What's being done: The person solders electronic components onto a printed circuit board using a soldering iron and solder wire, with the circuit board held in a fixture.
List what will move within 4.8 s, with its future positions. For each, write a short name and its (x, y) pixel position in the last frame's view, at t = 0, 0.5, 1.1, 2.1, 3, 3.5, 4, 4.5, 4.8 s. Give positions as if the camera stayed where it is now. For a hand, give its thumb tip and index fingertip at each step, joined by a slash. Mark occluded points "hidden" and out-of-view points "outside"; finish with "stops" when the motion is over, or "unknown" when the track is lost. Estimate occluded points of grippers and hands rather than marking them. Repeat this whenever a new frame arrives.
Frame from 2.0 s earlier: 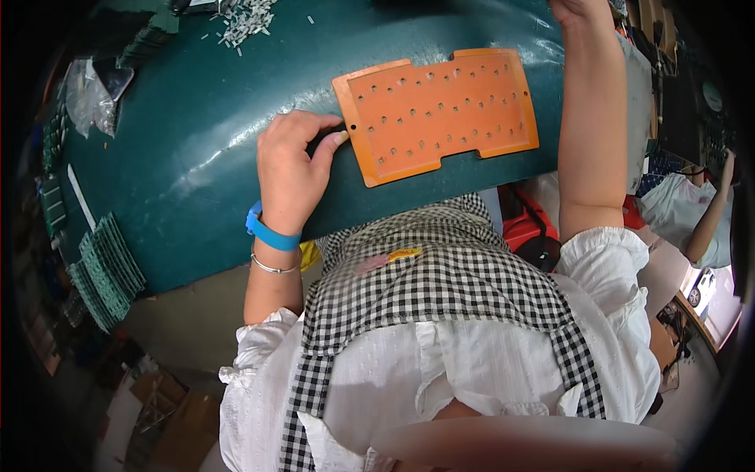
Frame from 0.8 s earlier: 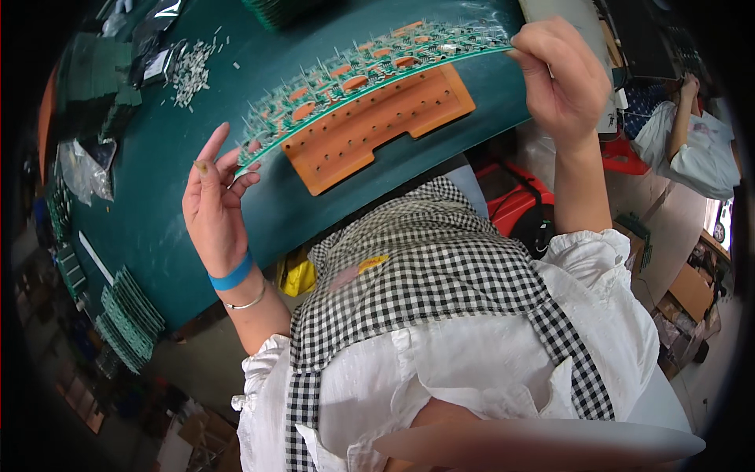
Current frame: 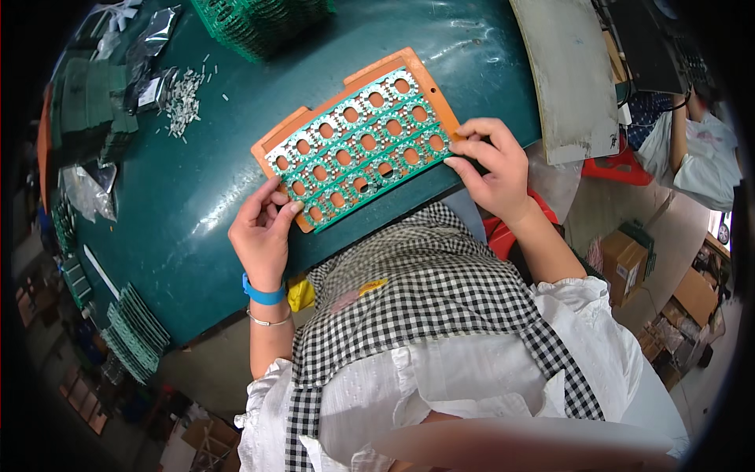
green circuit board panel: (357, 149) (356, 135) (352, 138) (344, 127) stops
gray metal plate: (569, 77) (569, 77) (569, 77) (569, 77) (331, 127) (354, 127) (513, 45) (505, 28) (505, 28)
left hand: (296, 203)/(278, 177) (293, 187)/(277, 164) (289, 186)/(275, 163) (245, 172)/(236, 152) (269, 173)/(250, 152) (266, 183)/(250, 160) (377, 256)/(387, 229) (333, 213)/(316, 195) (336, 211)/(328, 197)
right hand: (453, 160)/(459, 149) (448, 131)/(444, 108) (445, 133)/(443, 105) (584, 126)/(589, 120) (431, 57)/(434, 30) (449, 70)/(446, 47) (582, 77)/(579, 68) (617, 28)/(595, 11) outside/(597, 1)

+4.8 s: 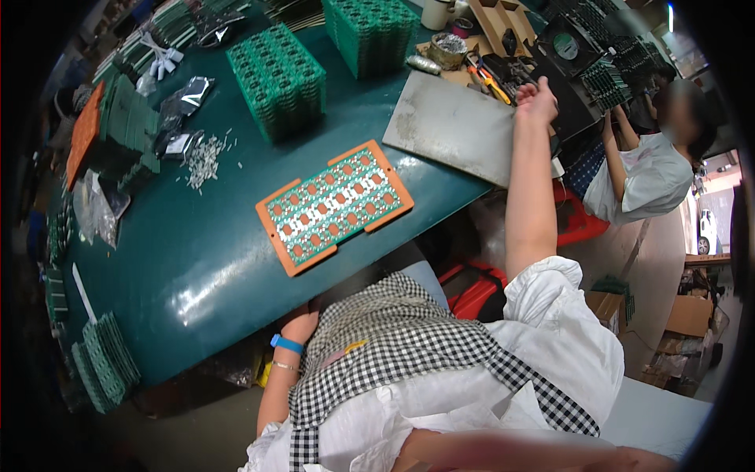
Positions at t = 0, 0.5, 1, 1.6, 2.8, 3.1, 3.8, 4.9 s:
soldering iron: hidden (535, 62) hidden hidden (516, 36) (511, 41) (520, 59) (456, 155)
left hand: (321, 296)/(314, 283) (322, 303)/(313, 289) (294, 340)/(290, 338) (230, 355)/(223, 354) unknown
right hand: (546, 76)/(541, 83) (524, 46)/(517, 51) (507, 25)/(530, 37) (491, 32)/(509, 39) (496, 30)/(496, 36) (506, 28)/(504, 35) (500, 38)/(500, 38) (462, 161)/(457, 141)

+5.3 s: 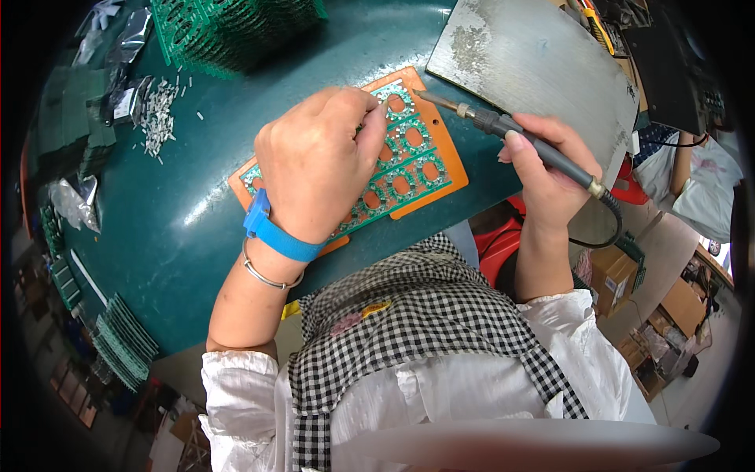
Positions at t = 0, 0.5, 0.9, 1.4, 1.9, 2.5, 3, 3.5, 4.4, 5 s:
soldering iron: (514, 132) (499, 129) (495, 128) (495, 129) (483, 143) (474, 148) (478, 145) (488, 142) (447, 146) (435, 159)
thin solder wire: (385, 100) (386, 99) (383, 100) (385, 100) (367, 118) (374, 119) (341, 121) (340, 124) (347, 118) (339, 134)
left hand: (377, 112)/(366, 116) (376, 112)/(365, 116) (375, 111)/(361, 119) (376, 111)/(363, 116) (355, 130)/(346, 129) (363, 129)/(351, 134) (332, 131)/(321, 139) (334, 139)/(324, 144) (339, 135)/(330, 136) (326, 144)/(322, 139)
right hand: (510, 133)/(516, 117) (490, 131)/(495, 111) (487, 130)/(489, 109) (487, 133)/(488, 108) (480, 143)/(483, 123) (470, 150)/(474, 128) (476, 147)/(483, 125) (489, 145)/(495, 125) (448, 145)/(453, 126) (435, 161)/(440, 139)

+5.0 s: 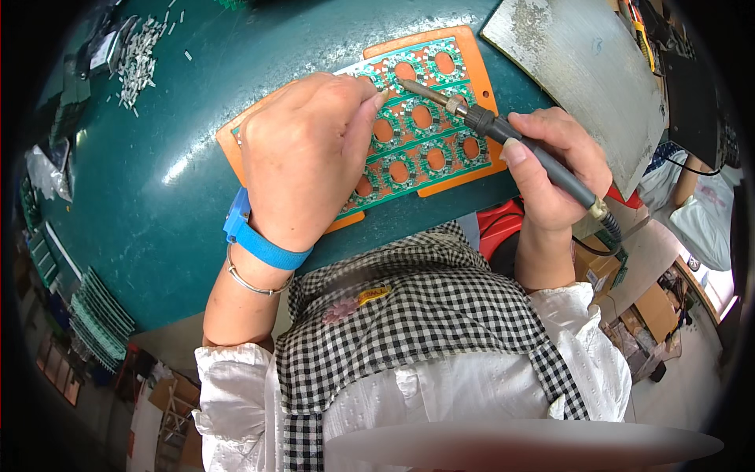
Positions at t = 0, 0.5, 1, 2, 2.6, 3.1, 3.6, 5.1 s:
soldering iron: (510, 138) (531, 135) (509, 139) (496, 136) (487, 137) (509, 139) (514, 138) (468, 161)
thin solder wire: (392, 87) (387, 108) (388, 95) (365, 88) (368, 87) (352, 112) (350, 110) (365, 104)
left hand: (371, 98)/(369, 90) (365, 121)/(354, 122) (373, 109)/(365, 103) (348, 108)/(337, 115) (351, 102)/(348, 101) (331, 128)/(328, 124) (335, 129)/(331, 124) (347, 121)/(347, 114)
right hand: (507, 140)/(519, 117) (535, 148)/(548, 126) (511, 142)/(524, 121) (494, 138)/(505, 117) (488, 140)/(501, 119) (515, 146)/(530, 125) (519, 151)/(532, 127) (462, 167)/(477, 145)

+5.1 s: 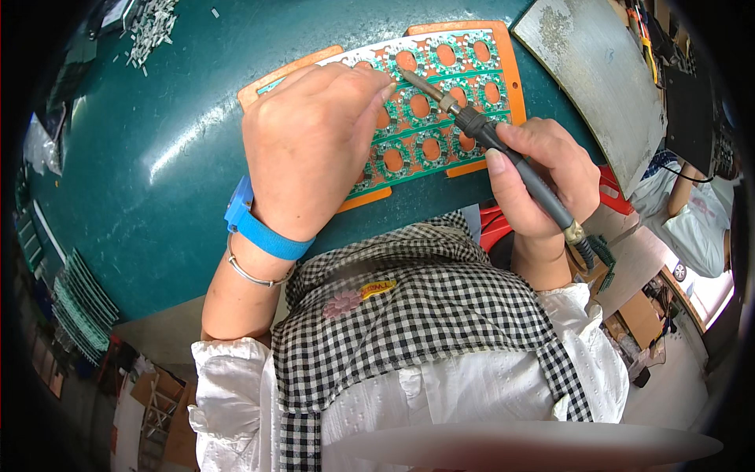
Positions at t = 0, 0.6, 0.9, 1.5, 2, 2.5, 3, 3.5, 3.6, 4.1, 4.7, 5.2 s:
soldering iron: (498, 144) (521, 133) (536, 129) (626, 112) (656, 59) (551, 140) (529, 141) (521, 141) (516, 138) (511, 140) (519, 144) (514, 139)
thin solder wire: (399, 80) (400, 89) (388, 72) (388, 75) (404, 102) (399, 118) (406, 94) (407, 73) (406, 73) (406, 68) (406, 92) (402, 70)
left hand: (378, 96)/(380, 87) (374, 101)/(378, 94) (372, 93)/(371, 84) (368, 88)/(369, 78) (375, 113)/(377, 102) (376, 130)/(377, 121) (383, 110)/(383, 101) (388, 88)/(390, 79) (390, 88)/(391, 79) (392, 82)/(389, 77) (391, 101)/(383, 97) (386, 85)/(382, 86)
right hand: (491, 150)/(508, 129) (520, 140)/(536, 119) (540, 138)/(554, 116) (641, 133)/(649, 113) (661, 41)/(669, 40) (555, 138)/(566, 118) (523, 141)/(539, 121) (516, 144)/(534, 124) (510, 142)/(529, 123) (499, 149)/(524, 125) (506, 159)/(532, 135) (505, 151)/(528, 129)

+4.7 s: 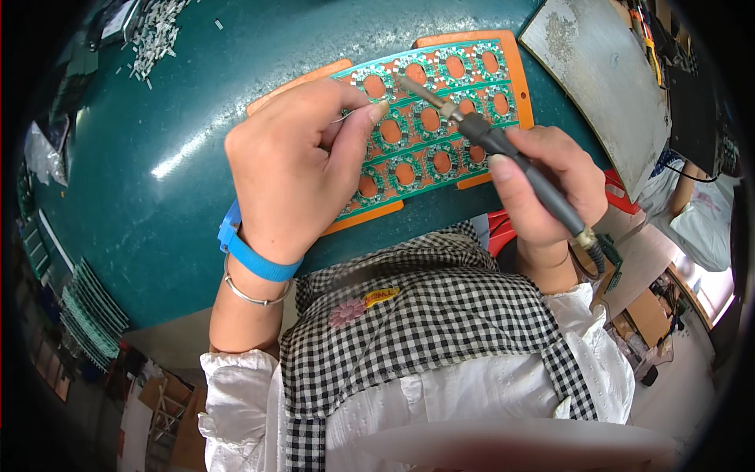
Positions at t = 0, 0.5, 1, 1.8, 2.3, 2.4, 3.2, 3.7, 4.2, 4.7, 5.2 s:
soldering iron: (498, 146) (492, 141) (502, 143) (492, 141) (548, 123) (547, 132) (521, 129) (519, 138) (499, 134) (496, 138) (499, 140)
thin solder wire: (380, 103) (374, 81) (375, 102) (344, 96) (341, 98) (340, 100) (348, 103) (375, 89) (376, 81) (379, 84) (346, 109)
left hand: (367, 113)/(358, 110) (361, 98)/(355, 99) (356, 117)/(348, 120) (336, 112)/(329, 113) (333, 114)/(328, 116) (333, 114)/(329, 116) (342, 121)/(337, 116) (367, 113)/(363, 101) (370, 96)/(362, 95) (372, 100)/(364, 104) (332, 127)/(331, 114)
right hand: (486, 162)/(510, 136) (483, 154)/(506, 129) (493, 160)/(518, 134) (486, 147)/(504, 127) (553, 142)/(577, 121) (555, 147)/(575, 126) (521, 141)/(538, 123) (519, 142)/(533, 126) (493, 139)/(510, 117) (495, 145)/(510, 123) (495, 147)/(512, 131)

